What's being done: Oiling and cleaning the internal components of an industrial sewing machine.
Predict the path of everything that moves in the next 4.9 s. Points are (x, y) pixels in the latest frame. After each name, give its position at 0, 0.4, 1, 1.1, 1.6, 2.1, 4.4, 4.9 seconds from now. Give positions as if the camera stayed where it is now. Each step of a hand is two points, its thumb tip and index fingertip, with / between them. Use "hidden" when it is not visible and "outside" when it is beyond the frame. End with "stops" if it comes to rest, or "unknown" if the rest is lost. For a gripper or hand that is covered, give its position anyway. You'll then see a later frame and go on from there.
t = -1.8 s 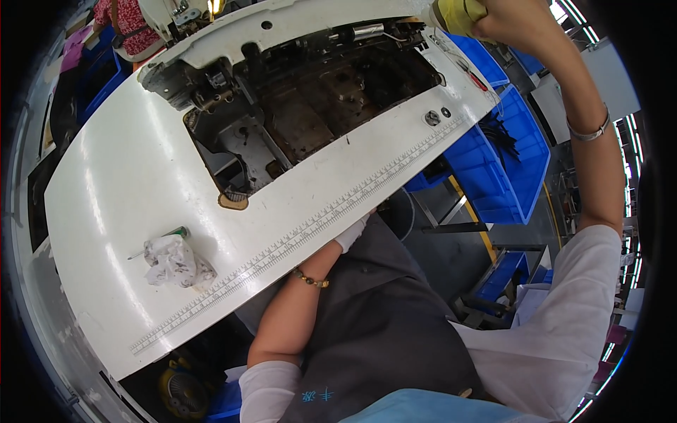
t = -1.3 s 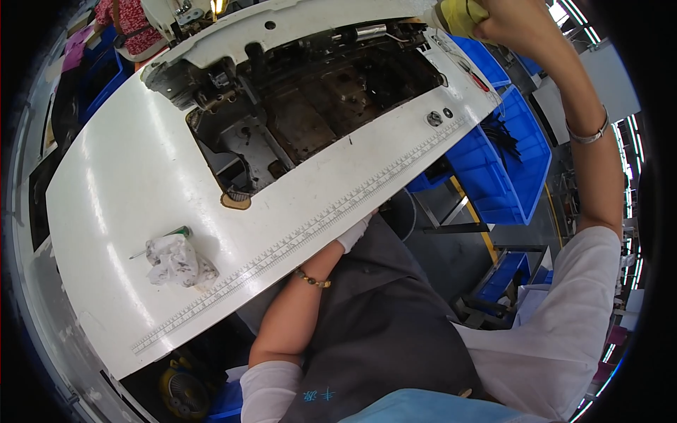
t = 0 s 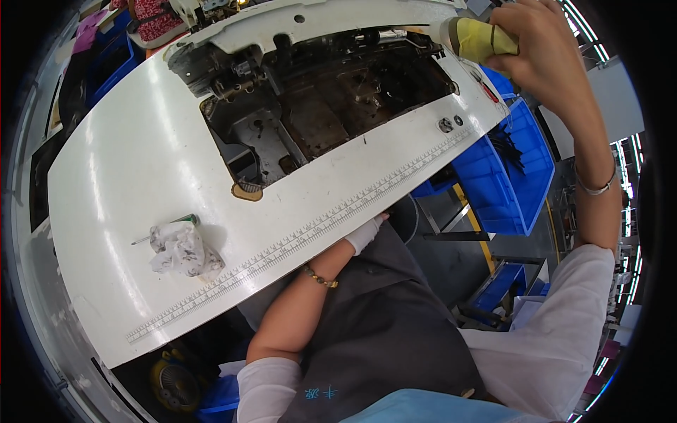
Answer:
oil bottle wrapped in yellow tape and olive cloth: (478, 39) (471, 43) (452, 41) (448, 42) (441, 44) (454, 60) (455, 66) (454, 68)
right hand: (495, 49)/(518, 52) (487, 53)/(513, 54) (475, 50)/(496, 54) (472, 51)/(494, 55) (470, 58)/(488, 56) (479, 80)/(484, 53) (466, 80)/(485, 55) (466, 90)/(477, 60)

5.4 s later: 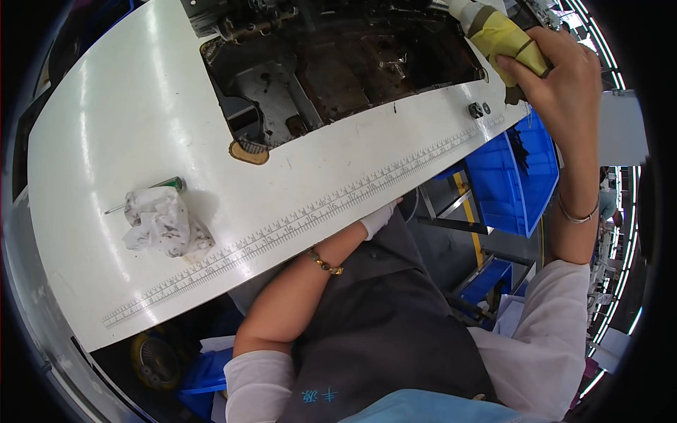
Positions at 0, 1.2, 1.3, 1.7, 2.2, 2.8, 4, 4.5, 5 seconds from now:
oil bottle wrapped in yellow tape and olive cloth: (504, 41) (481, 25) (473, 20) (472, 22) (479, 29) (466, 61) (384, 39) (331, 47) (361, 7)
left hand: (400, 196)/(395, 181) (393, 196)/(390, 191) (394, 191)/(390, 184) (393, 196)/(388, 191) (400, 189)/(395, 184) (390, 195)/(383, 190) (351, 198)/(345, 193) (346, 191)/(352, 192) (357, 187)/(366, 179)
right hand: (510, 54)/(526, 34) (514, 57)/(528, 59) (524, 50)/(525, 55) (520, 49)/(521, 54) (494, 49)/(506, 27) (470, 75)/(493, 61) (415, 45)/(342, 39) (351, 52)/(297, 59) (386, 15)/(331, 12)

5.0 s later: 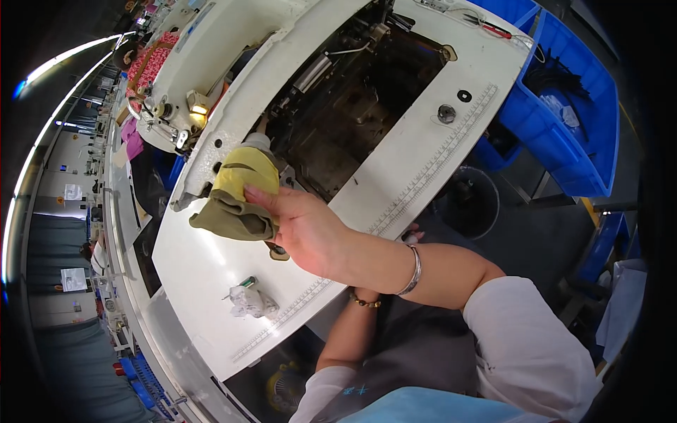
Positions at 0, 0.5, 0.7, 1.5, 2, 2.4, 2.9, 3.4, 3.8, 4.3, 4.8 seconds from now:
oil bottle wrapped in yellow tape and olive cloth: (244, 184) (250, 184) (250, 183) (250, 180) (253, 182) (257, 196) (250, 189) (246, 195) (252, 194) (272, 182) (280, 171)
left hand: (393, 233)/(407, 219) (388, 231)/(406, 219) (389, 231)/(406, 218) (386, 231)/(405, 219) (397, 234)/(407, 220) (419, 232)/(414, 228) (415, 232)/(412, 227) (408, 246)/(405, 241) (414, 238)/(412, 233) (413, 234)/(412, 224) (403, 237)/(412, 224)
right hand: (252, 185)/(240, 193) (256, 192)/(245, 191) (254, 193)/(245, 191) (257, 188)/(247, 186) (261, 188)/(250, 186) (267, 204)/(246, 204) (257, 189)/(239, 201) (248, 200)/(232, 207) (255, 200)/(240, 203) (279, 185)/(265, 187) (292, 172)/(272, 173)

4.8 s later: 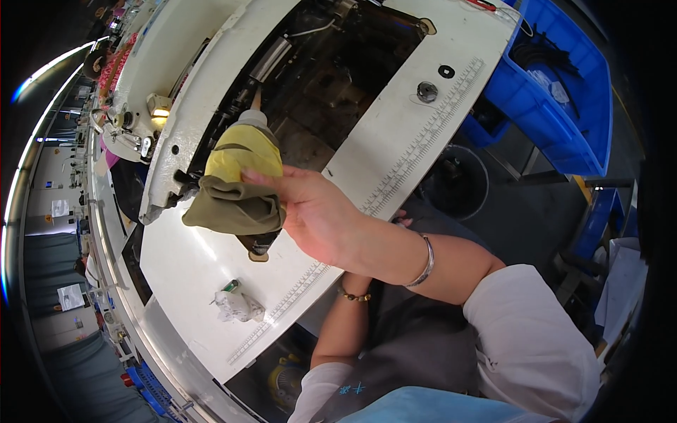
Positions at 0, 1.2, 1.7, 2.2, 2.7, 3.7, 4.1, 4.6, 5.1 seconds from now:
oil bottle wrapped in yellow tape and olive cloth: (242, 169) (254, 136) (279, 123) (292, 116) (316, 109) (339, 115) (349, 131) (352, 147) (359, 145)
crumpled stained white tissue: (238, 306) (238, 306) (238, 306) (238, 306) (234, 292) (351, 325) (264, 176) (276, 187) (286, 196)
left hand: (389, 222)/(398, 208) (400, 229)/(391, 201) (380, 314)/(381, 292) (270, 315)/(256, 306) (247, 299)/(230, 295) (354, 330)/(348, 309) (251, 199)/(253, 190) (255, 187)/(258, 188) (268, 202)/(271, 198)
right hand: (254, 169)/(235, 172) (255, 134)/(249, 147) (281, 127)/(273, 132) (320, 106)/(296, 112) (342, 97)/(325, 106) (374, 102)/(347, 113) (366, 121)/(342, 130) (370, 144)/(339, 145) (381, 141)/(344, 142)

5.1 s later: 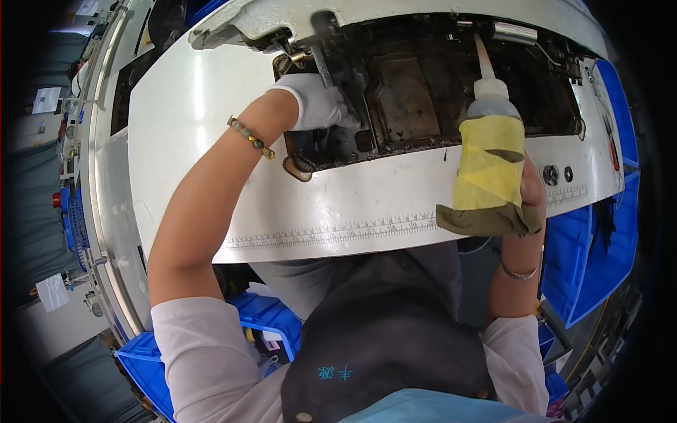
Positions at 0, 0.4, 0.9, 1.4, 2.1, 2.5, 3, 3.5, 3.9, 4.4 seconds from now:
oil bottle wrapped in yellow tape and olive cloth: (491, 161) (497, 164) (505, 169) (511, 177) (529, 195) (517, 190) (512, 186) stops
crumpled stained white tissue: (349, 119) (348, 117) (346, 114) (361, 132) hidden hidden (367, 142) (362, 135) hidden hidden
left hand: (326, 112)/(330, 110) (329, 125)/(333, 119) (337, 116)/(337, 108) (349, 126)/(350, 119) (354, 144)/(356, 142) (357, 148)/(356, 146) (356, 134)/(350, 129) (343, 120)/(343, 114) (345, 148)/(348, 147) (353, 146)/(352, 143)
right hand: (518, 184)/(473, 140) (521, 185)/(476, 136) (531, 163)/(494, 144) (521, 185)/(497, 151) (548, 184)/(519, 155) (543, 198)/(509, 160) (536, 173)/(501, 144) (539, 177)/(503, 146) (520, 187)/(493, 142) (519, 181)/(498, 140)

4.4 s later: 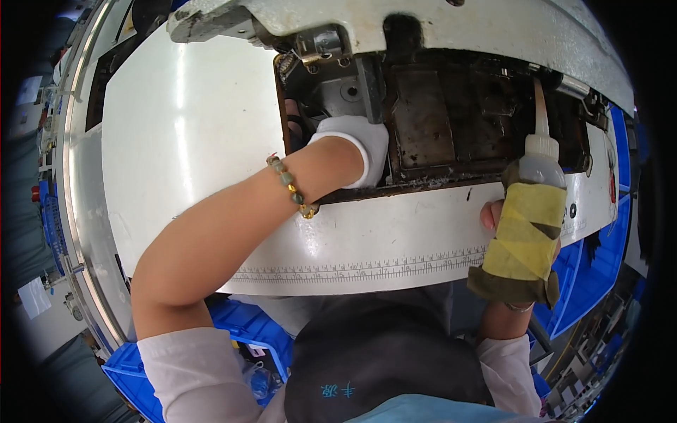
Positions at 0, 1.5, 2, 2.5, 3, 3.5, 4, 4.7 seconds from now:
oil bottle wrapped in yellow tape and olive cloth: (527, 229) (516, 192) (526, 172) (526, 178) (539, 189) (559, 223) (600, 220) (607, 213)
crumpled stained white tissue: hidden (383, 186) (480, 296) hidden hidden hidden hidden hidden
left hand: (358, 163)/(356, 158) (380, 191)/(400, 161) (483, 300)/(482, 288) (438, 325)/(447, 298) (471, 296)/(478, 276) (481, 272)/(487, 264) (492, 240)/(476, 222) (597, 188)/(595, 196)
right hand: (538, 228)/(519, 179) (537, 213)/(499, 165) (545, 175)/(523, 159) (550, 191)/(510, 162) (567, 198)/(535, 176) (557, 217)/(538, 207) (598, 225)/(569, 233) (600, 228)/(566, 203)

